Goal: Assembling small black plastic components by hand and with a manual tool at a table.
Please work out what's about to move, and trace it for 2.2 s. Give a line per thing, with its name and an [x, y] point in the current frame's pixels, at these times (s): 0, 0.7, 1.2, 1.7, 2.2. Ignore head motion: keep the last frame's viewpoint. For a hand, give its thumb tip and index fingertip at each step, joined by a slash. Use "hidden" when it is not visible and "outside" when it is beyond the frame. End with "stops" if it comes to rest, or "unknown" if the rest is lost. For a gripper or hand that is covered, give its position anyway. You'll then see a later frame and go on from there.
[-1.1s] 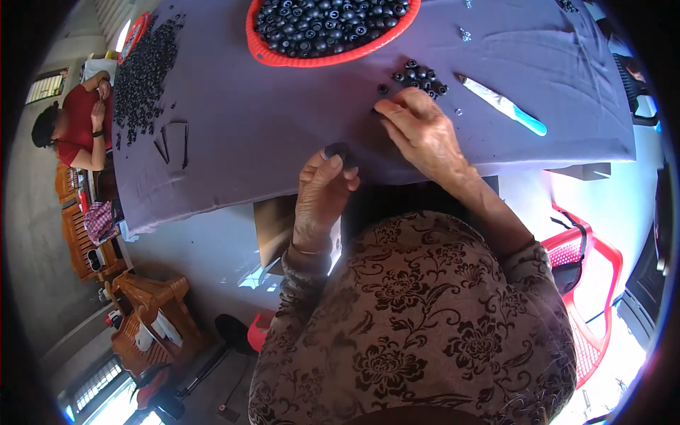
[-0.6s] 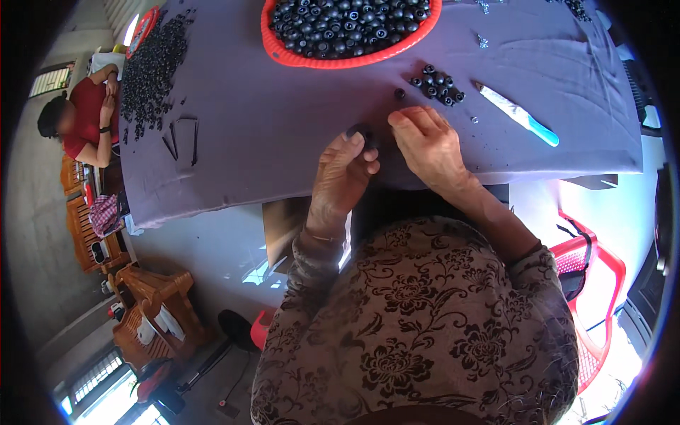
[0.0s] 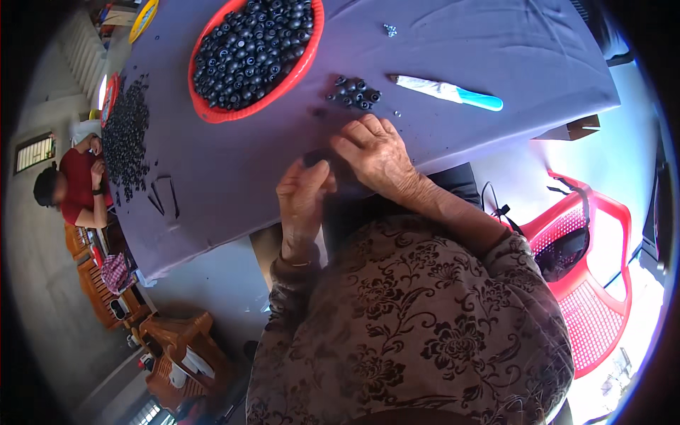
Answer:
round black plastic component: [318, 159] [319, 151] [336, 170] [369, 224] [333, 203]
small silver metal nut: [397, 114] [373, 143] [346, 177] [335, 192] [327, 204]
left hand: [320, 165]/[311, 152] [317, 158]/[314, 153] [332, 178]/[343, 170] [372, 234]/[378, 230] [316, 207]/[336, 202]
right hand: [351, 154]/[340, 140] [401, 116]/[399, 106] [359, 181]/[357, 168] [381, 243]/[390, 224] [372, 148]/[367, 134]

